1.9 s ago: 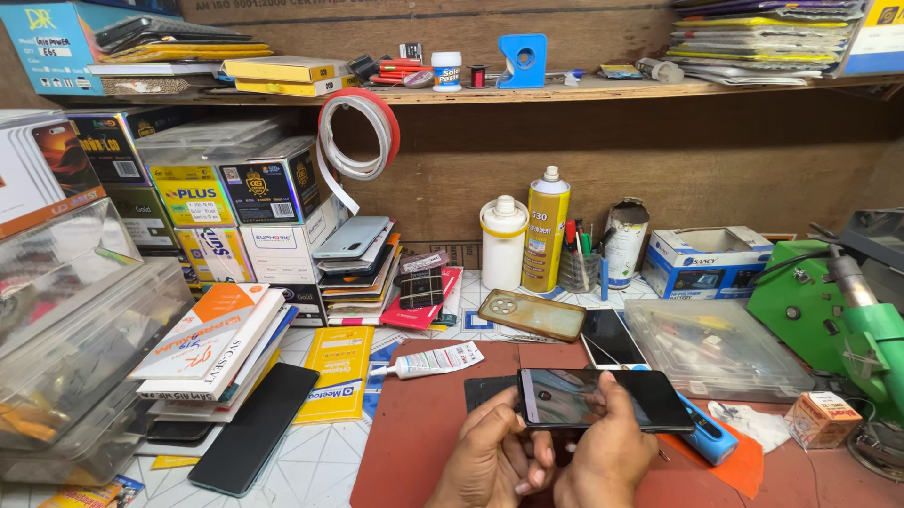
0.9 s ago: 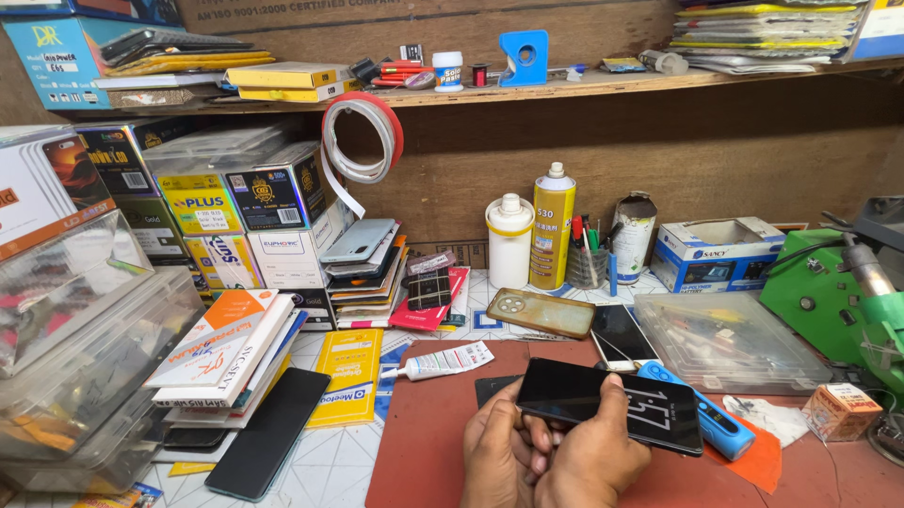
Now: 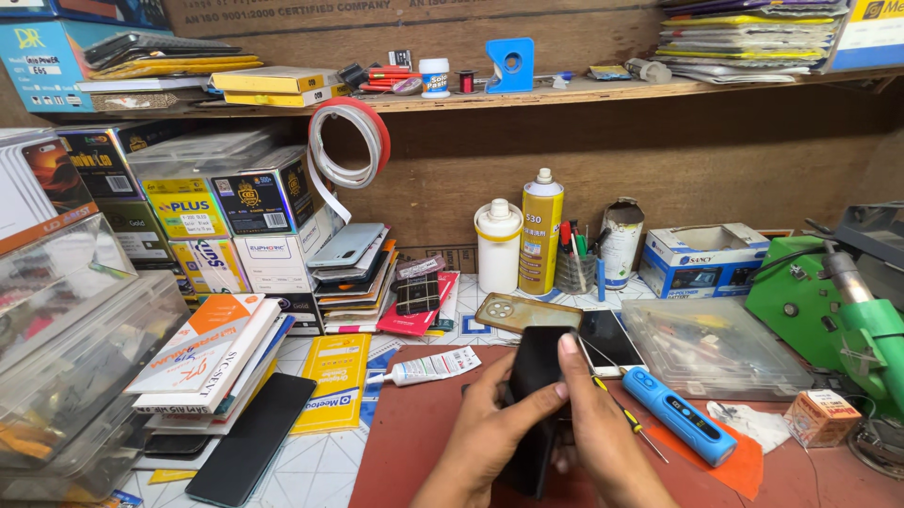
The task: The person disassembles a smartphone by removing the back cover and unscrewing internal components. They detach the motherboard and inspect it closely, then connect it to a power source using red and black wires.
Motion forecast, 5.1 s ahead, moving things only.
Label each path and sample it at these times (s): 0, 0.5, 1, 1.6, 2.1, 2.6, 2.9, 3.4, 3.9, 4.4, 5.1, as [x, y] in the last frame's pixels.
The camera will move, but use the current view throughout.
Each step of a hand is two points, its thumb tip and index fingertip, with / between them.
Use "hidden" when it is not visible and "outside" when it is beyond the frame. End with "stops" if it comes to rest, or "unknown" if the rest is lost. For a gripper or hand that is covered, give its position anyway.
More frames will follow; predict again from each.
black smartphone without back cover: [537, 406] [460, 386] [452, 390] [453, 383] [458, 381] [433, 396] [439, 398] [440, 402] stops
left hand: [560, 385]/[551, 351] [473, 344]/[466, 356] [466, 348]/[454, 360] [478, 359]/[440, 362] [491, 366]/[446, 361] [417, 364]/[458, 361] [414, 364]/[488, 351] [408, 367]/[494, 353] [415, 365]/[493, 361] [417, 370]/[506, 360] [419, 369]/[509, 361]
right hand: [569, 347]/[541, 406] [499, 453]/[503, 399] [486, 439]/[486, 407] [504, 438]/[504, 430] [513, 437]/[522, 431] [482, 444]/[500, 434] [497, 425]/[508, 436] [499, 424]/[510, 439] [485, 440]/[490, 434] [498, 434]/[497, 427] [504, 436]/[501, 431]

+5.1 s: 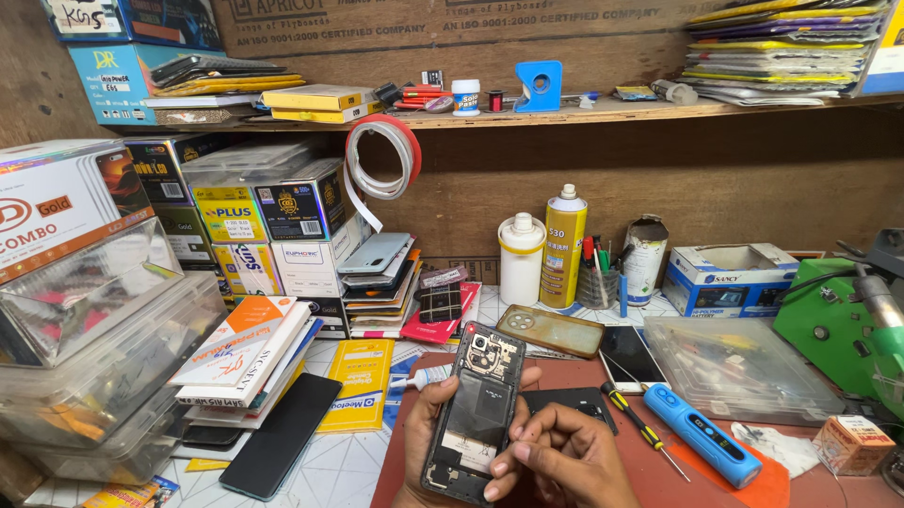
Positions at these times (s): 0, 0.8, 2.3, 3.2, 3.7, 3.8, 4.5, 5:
black smartphone without back cover: [475, 412] [474, 410] [475, 415] [447, 419] [435, 421] [432, 422] [427, 426] [417, 430]
yellow and black screwdriver: [646, 430] [623, 405] [505, 433] [453, 420] [428, 415] [428, 414] [417, 421] [399, 415]
left hand: [449, 378]/[536, 375] [454, 374]/[529, 371] [454, 374]/[529, 380] [419, 386]/[463, 387] [407, 394]/[453, 379] [401, 387]/[419, 403] [396, 396]/[440, 381] [405, 391]/[437, 371]
right hand: [529, 450]/[526, 444] [628, 405]/[634, 394] [520, 435]/[538, 377] [448, 417]/[457, 365] [430, 409]/[425, 354] [428, 409]/[420, 352] [417, 419]/[410, 363] [405, 419]/[389, 356]

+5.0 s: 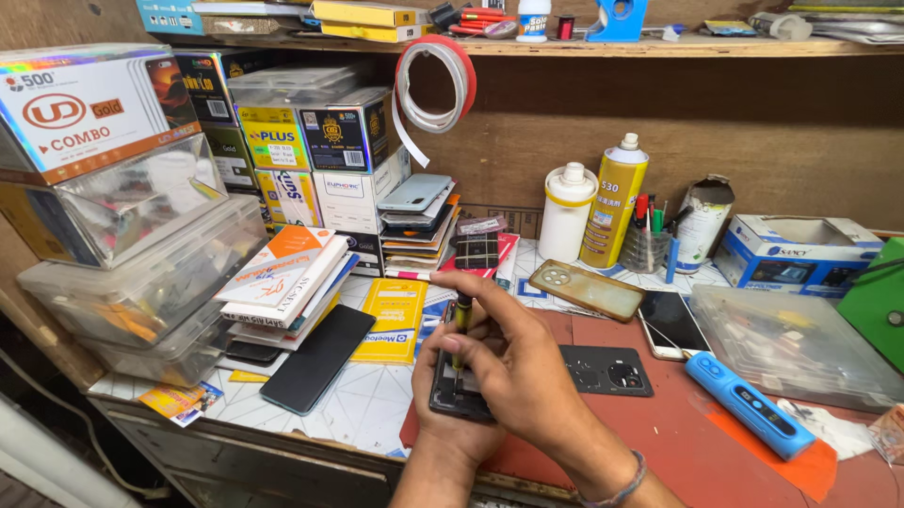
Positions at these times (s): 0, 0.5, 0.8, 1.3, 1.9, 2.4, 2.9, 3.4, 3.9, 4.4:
yellow and black screwdriver: [459, 339] [477, 328] [475, 329] [479, 331] [487, 331] [500, 330] [500, 329] [503, 334] [559, 313] [587, 350]
left hand: [450, 324]/[485, 307] [442, 330]/[482, 305] [444, 326]/[481, 295] [448, 320]/[478, 302] [446, 316]/[480, 307] [448, 325]/[492, 329] [447, 324]/[491, 328] [445, 322]/[495, 328] [446, 323]/[517, 329] [442, 322]/[516, 327]
right hand: [453, 349]/[442, 284] [458, 335]/[468, 273] [457, 334]/[467, 266] [467, 334]/[470, 264] [481, 329]/[489, 257] [501, 332]/[528, 242] [502, 334]/[526, 246] [505, 332]/[530, 252] [563, 307]/[602, 246] [566, 356]/[583, 331]

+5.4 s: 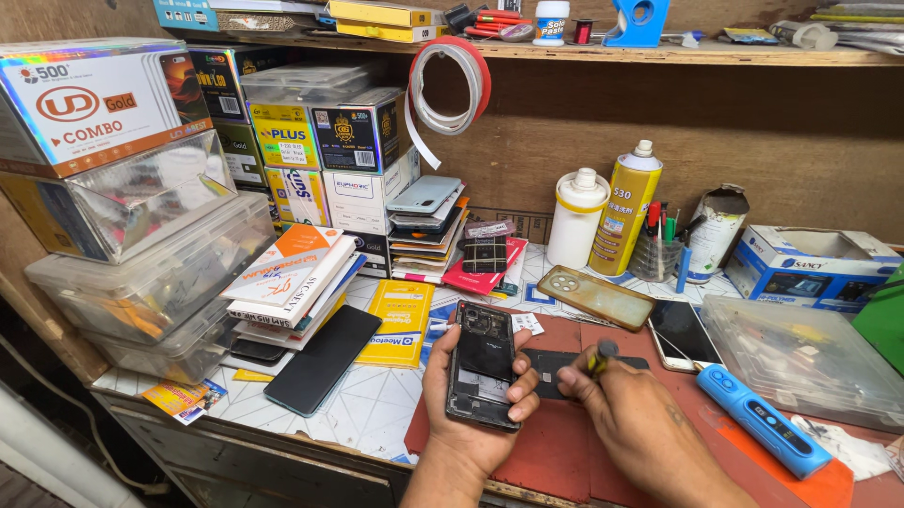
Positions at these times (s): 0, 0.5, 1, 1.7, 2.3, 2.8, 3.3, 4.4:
black smartphone without back cover: [483, 365] [486, 366] [507, 371] [498, 368] [492, 371] [488, 370] [480, 350] [466, 351]
yellow and black screwdriver: [596, 363] [665, 326] [697, 380] [709, 413] stops
left hand: [450, 328]/[523, 336] [453, 328]/[525, 336] [488, 333]/[539, 337] [474, 330]/[532, 334] [469, 328]/[527, 340] [465, 330]/[524, 342] [472, 322]/[497, 325] [479, 328]/[472, 310]
right hand: [568, 374]/[582, 388] [641, 341]/[665, 361] [672, 374]/[689, 358] outside/[431, 500] outside outside [511, 430]/[512, 401] [508, 438]/[512, 419]

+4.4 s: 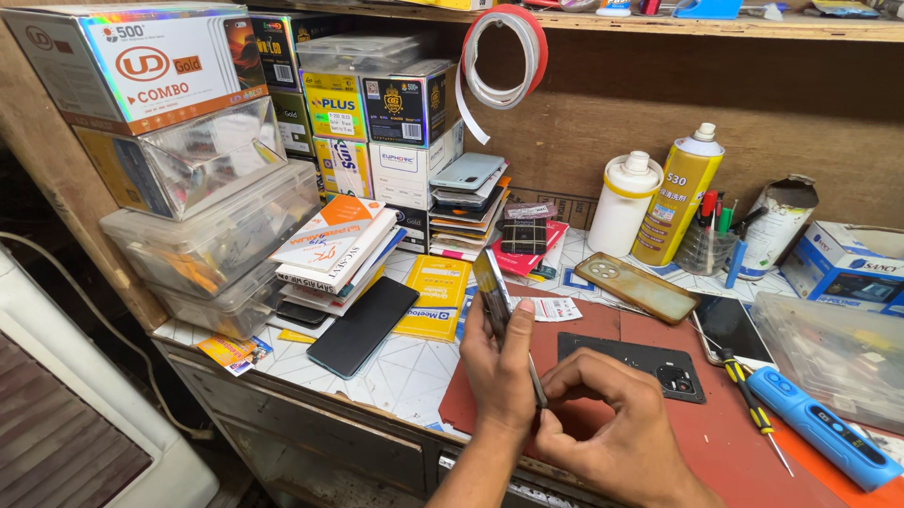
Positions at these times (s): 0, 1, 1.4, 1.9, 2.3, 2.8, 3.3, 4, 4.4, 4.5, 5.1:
black smartphone without back cover: [508, 327] [523, 324] [540, 324] [535, 336] [563, 343] [577, 352] [585, 355] [586, 356] [584, 359] [588, 358] [596, 366]
left hand: [524, 305]/[515, 287] [564, 311]/[510, 284] [580, 322]/[518, 284] [559, 307]/[547, 292] [582, 325]/[572, 290] [615, 370]/[587, 302] [620, 372]/[585, 300] [625, 376]/[597, 313] [627, 377]/[601, 312] [631, 377]/[601, 309] [644, 393]/[595, 307]
right hand: [547, 417]/[552, 398] [567, 421]/[565, 380] [570, 409]/[570, 381] [567, 407]/[567, 370] [585, 366]/[611, 279] [614, 349]/[629, 285] [621, 350]/[637, 289] [619, 356]/[640, 295] [628, 347]/[639, 296] [635, 343]/[640, 297] [662, 342]/[654, 320]

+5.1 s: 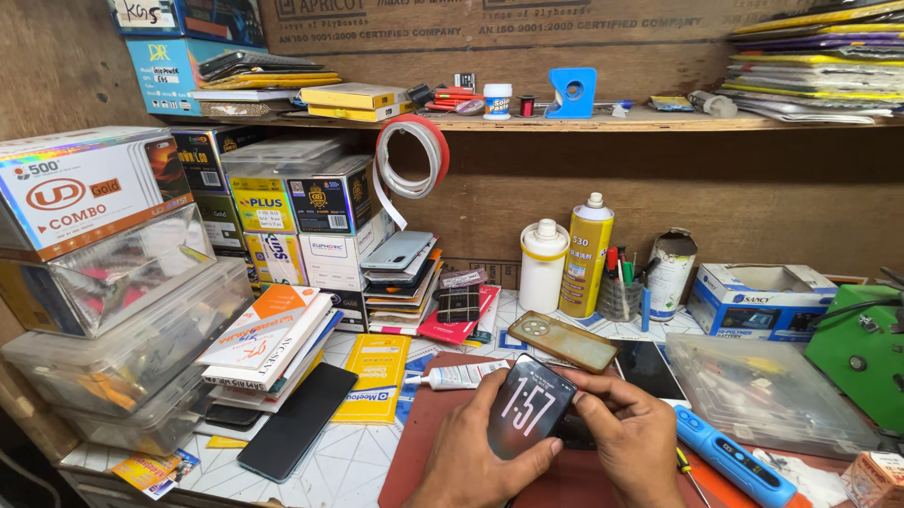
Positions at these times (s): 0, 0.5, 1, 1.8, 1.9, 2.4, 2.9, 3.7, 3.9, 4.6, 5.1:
black smartphone without back cover: [520, 428] [522, 428] [525, 428] [531, 428] [526, 424] [499, 421] [497, 429] [506, 436] [507, 441] [516, 459] [506, 465]
left hand: [554, 449]/[511, 371] [553, 454]/[508, 370] [554, 454]/[505, 373] [559, 462]/[518, 372] [555, 456]/[513, 362] [527, 464]/[525, 362] [513, 474]/[529, 379] [516, 485]/[538, 393] [520, 486]/[543, 397] outside/[529, 411] outside/[486, 391]
right hand: [578, 395]/[569, 375] [588, 391]/[574, 386] [589, 384]/[583, 385] [595, 350]/[569, 350] [603, 342]/[575, 343] [591, 384]/[568, 375] [573, 418]/[550, 386] [579, 433]/[576, 412] [578, 431]/[577, 416] [590, 461]/[582, 448] [580, 481]/[558, 446]

